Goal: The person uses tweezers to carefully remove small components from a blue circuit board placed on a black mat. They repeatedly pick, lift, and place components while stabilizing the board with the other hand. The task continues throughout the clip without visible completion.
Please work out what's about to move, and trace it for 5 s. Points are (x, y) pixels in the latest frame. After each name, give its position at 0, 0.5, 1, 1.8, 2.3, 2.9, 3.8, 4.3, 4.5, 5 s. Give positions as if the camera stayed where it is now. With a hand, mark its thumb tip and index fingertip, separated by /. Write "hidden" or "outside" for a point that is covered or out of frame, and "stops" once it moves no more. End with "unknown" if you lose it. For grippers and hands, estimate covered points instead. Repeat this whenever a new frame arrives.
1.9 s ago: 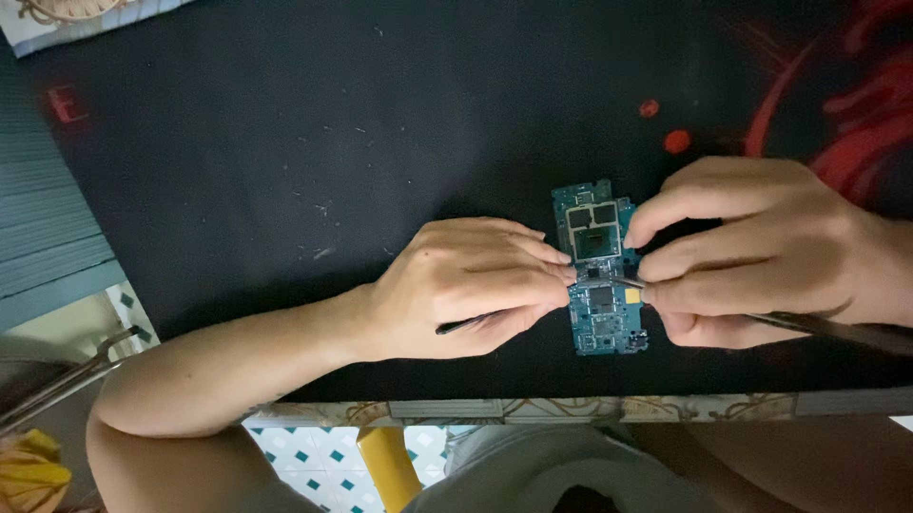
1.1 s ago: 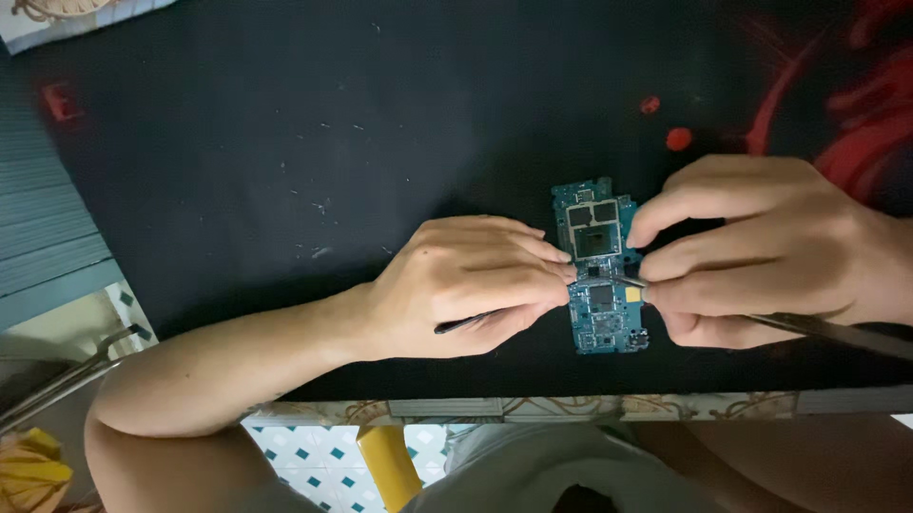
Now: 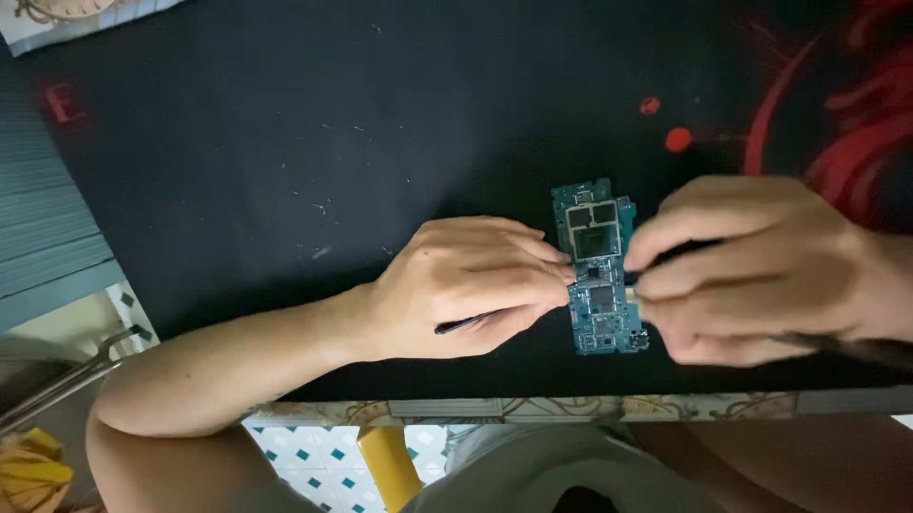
blue circuit board: (599, 266) (598, 266) (598, 265) (598, 265) (601, 281) (593, 230) (641, 266) (628, 260) (619, 249) (620, 240)
silver tweezers: (787, 338) (767, 322) (791, 339) (773, 327) (786, 298) (671, 315) (770, 239) (746, 270) (739, 284) (765, 272)
black tweezers: (481, 318) (480, 317) (480, 316) (480, 316) (474, 324) (446, 318) (493, 297) (484, 319) (479, 320) (473, 320)
left hand: (559, 302)/(566, 302) (556, 304)/(564, 299) (558, 300)/(565, 300) (559, 301)/(565, 301) (562, 310)/(564, 308) (528, 289)/(541, 289) (556, 294)/(554, 274) (563, 292)/(581, 266) (566, 292)/(583, 267) (578, 277)/(584, 262)
right hand: (634, 300)/(657, 299) (661, 273)/(680, 290) (656, 312)/(670, 307) (657, 275)/(701, 295) (663, 252)/(647, 251) (644, 302)/(576, 292) (735, 256)/(645, 176) (686, 284)/(662, 254) (679, 290)/(661, 271) (688, 283)/(680, 275)

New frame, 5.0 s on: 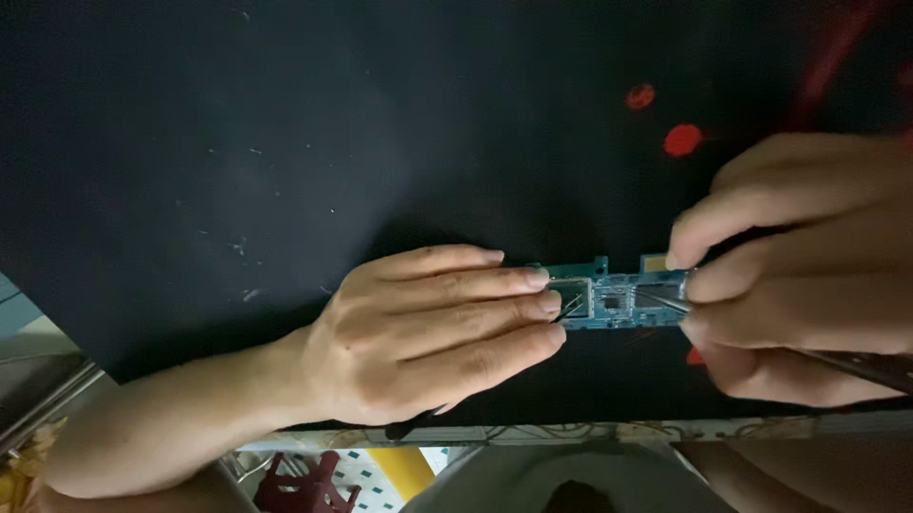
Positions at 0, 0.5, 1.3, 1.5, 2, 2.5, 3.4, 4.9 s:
blue circuit board: (605, 296) (604, 291) (605, 291) (605, 292) (606, 290) (607, 289) (610, 291) (609, 394)
silver tweezers: (806, 355) (819, 358) (829, 363) (844, 367) (660, 300) (660, 302) (642, 300) hidden
black tweezers: (417, 420) (413, 413) (412, 415) (412, 414) (415, 414) (415, 413) (413, 416) (405, 437)
left hand: (553, 342)/(557, 332) (548, 336)/(558, 326) (552, 339)/(557, 325) (551, 334)/(560, 325) (555, 332)/(560, 325) (552, 334)/(559, 325) (554, 337)/(558, 326) (518, 418)/(538, 410)
right hand: (696, 359)/(686, 342) (696, 369)/(678, 338) (696, 360)/(686, 335) (704, 378)/(676, 338) (700, 384)/(696, 360) (683, 380)/(692, 354) (655, 398)/(747, 400) outside/(829, 19)

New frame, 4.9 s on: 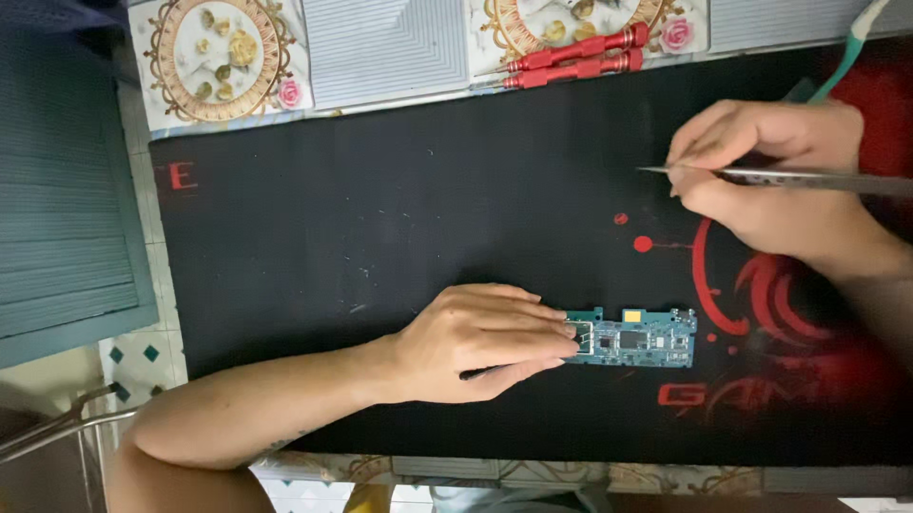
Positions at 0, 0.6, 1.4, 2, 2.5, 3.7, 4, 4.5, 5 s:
blue circuit board: (613, 339) (620, 337) (619, 338) (617, 340) (619, 338) (601, 319) stops
silver tweezers: (782, 177) (771, 190) (723, 297) (750, 293) (744, 286) (707, 321) (708, 319) (699, 316) (699, 315)
left hand: (560, 360)/(573, 350) (559, 361)/(579, 348) (561, 364)/(577, 352) (561, 367)/(570, 354) (551, 363)/(566, 353) (559, 345)/(562, 340) (590, 353)/(583, 350) (584, 347)/(583, 340) (584, 347)/(583, 340)
right hand: (662, 172)/(692, 184) (655, 175)/(673, 180) (618, 294)/(610, 279) (625, 290)/(646, 298) (624, 280)/(612, 273) (622, 330)/(662, 343) (618, 329)/(669, 340) (619, 317)/(665, 343) (619, 316)/(663, 341)

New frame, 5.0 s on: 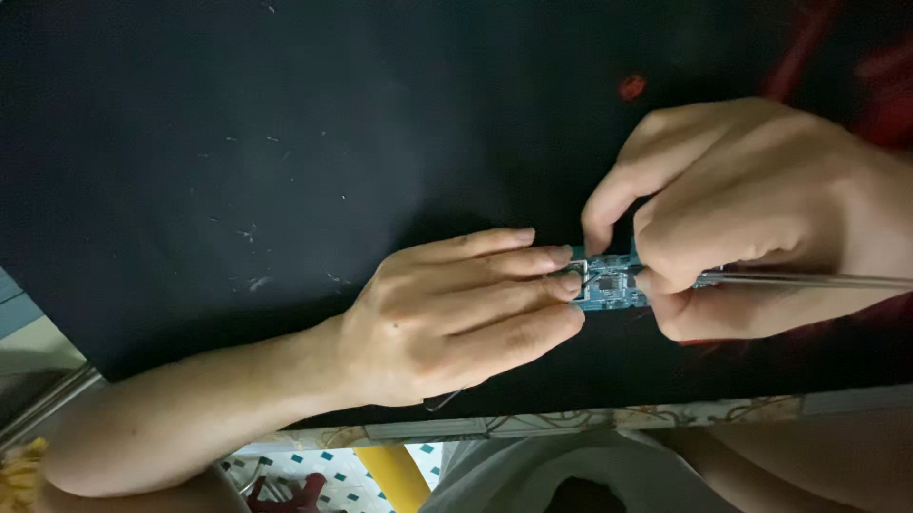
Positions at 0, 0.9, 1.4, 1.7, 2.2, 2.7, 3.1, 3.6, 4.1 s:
blue circuit board: (605, 281) (630, 303) (597, 345) (584, 307) (562, 260) (537, 236) (545, 238) stops
silver tweezers: (782, 279) (840, 258) (806, 374) (808, 281) (767, 281) (745, 295) (715, 286) stops
black tweezers: (447, 398) (448, 425) (424, 414) (399, 393) (404, 361) (400, 375) (406, 379) stops
left hand: (575, 325)/(573, 316) (575, 379)/(589, 356) (514, 365)/(541, 361) (518, 342)/(526, 343) (531, 320)/(531, 304) (523, 314)/(518, 302) (538, 315)/(519, 306) (533, 313)/(524, 311) (530, 316)/(527, 308)
right hand: (633, 291)/(705, 313) (650, 311)/(688, 304) (588, 313)/(595, 294) (603, 265)/(609, 257) (640, 292)/(637, 270) (629, 338)/(694, 334) (616, 300)/(653, 300) (601, 301)/(650, 302) (603, 306)/(646, 303)

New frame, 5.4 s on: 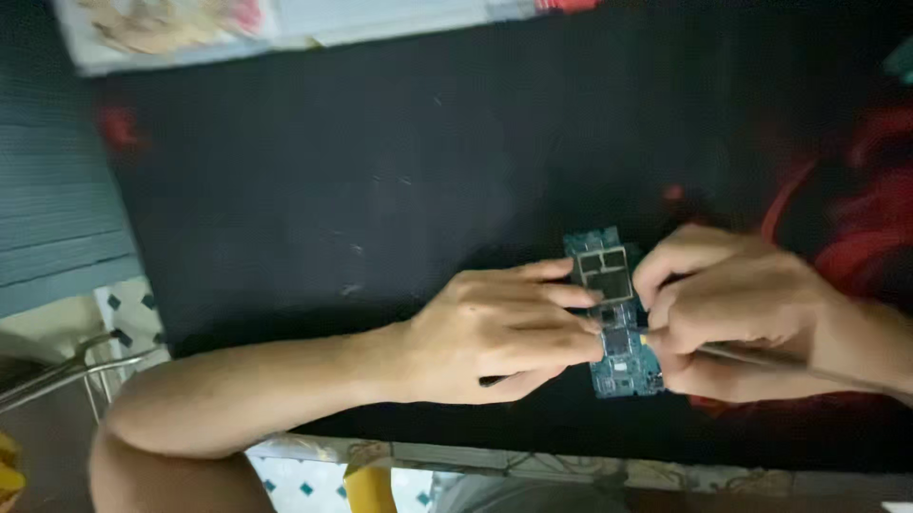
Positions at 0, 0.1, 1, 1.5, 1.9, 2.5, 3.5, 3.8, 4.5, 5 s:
blue circuit board: (613, 312) (608, 320) (610, 306) (608, 302) (606, 301) (600, 293) (597, 309) (689, 266) (611, 322) (651, 306)
silver tweezers: (778, 363) (785, 367) (754, 338) (748, 341) (745, 350) (737, 397) (628, 408) (685, 383) (680, 352) (783, 312)
black tweezers: (498, 379) (495, 379) (485, 380) (481, 381) (483, 380) (484, 378) (465, 342) (477, 325) (485, 346) (469, 344)
left hand: (569, 352)/(592, 355) (569, 350)/(590, 356) (582, 352)/(584, 348) (590, 352)/(588, 347) (588, 350)/(586, 345) (583, 338)/(579, 337) (534, 329)/(548, 321) (539, 321)/(548, 311) (564, 338)/(562, 334) (566, 321)/(572, 326)
right hand: (655, 367)/(686, 383) (640, 360)/(685, 374) (645, 338)/(686, 354) (641, 333)/(687, 352) (637, 334)/(684, 352) (629, 354)/(654, 354) (582, 392)/(565, 357) (614, 377)/(598, 364) (597, 360)/(612, 302) (743, 305)/(675, 303)

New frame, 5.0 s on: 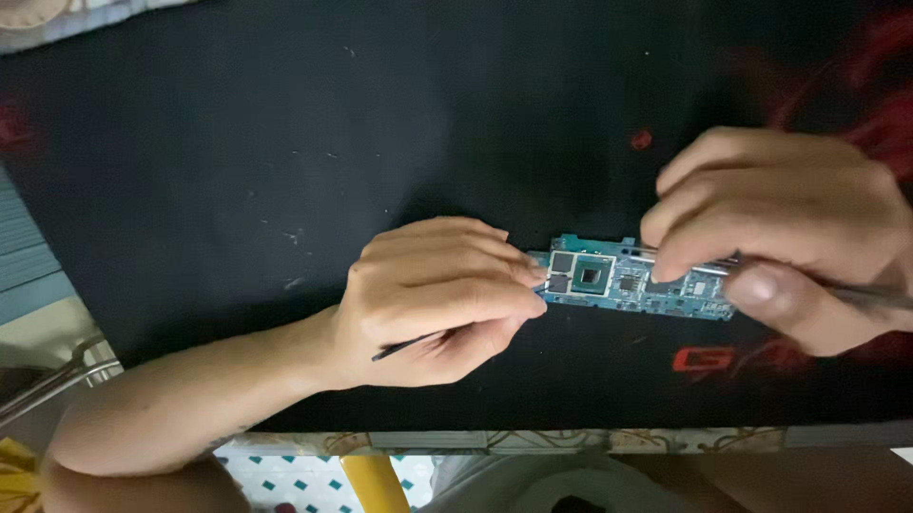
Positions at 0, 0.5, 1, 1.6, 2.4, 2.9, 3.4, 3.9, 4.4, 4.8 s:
blue circuit board: (628, 279) (628, 282) (594, 288) (592, 288) stops
silver tweezers: (785, 278) (758, 279) (738, 313) (770, 356) (626, 304) stops
black tweezers: (421, 339) (416, 388) (426, 387) (433, 378) stops
left hand: (532, 303)/(538, 309) (553, 338)/(547, 343) (562, 338)/(549, 340) (562, 335)/(548, 325) (555, 335)/(552, 323) stops
right hand: (734, 275)/(658, 270) (696, 318)/(629, 265) (654, 330)/(650, 309) (630, 301)/(719, 318) (626, 325)/(693, 333) (635, 313)/(707, 336) (626, 328)/(701, 337) (633, 319)/(700, 337) (626, 336)/(687, 337) (627, 338)/(682, 338)

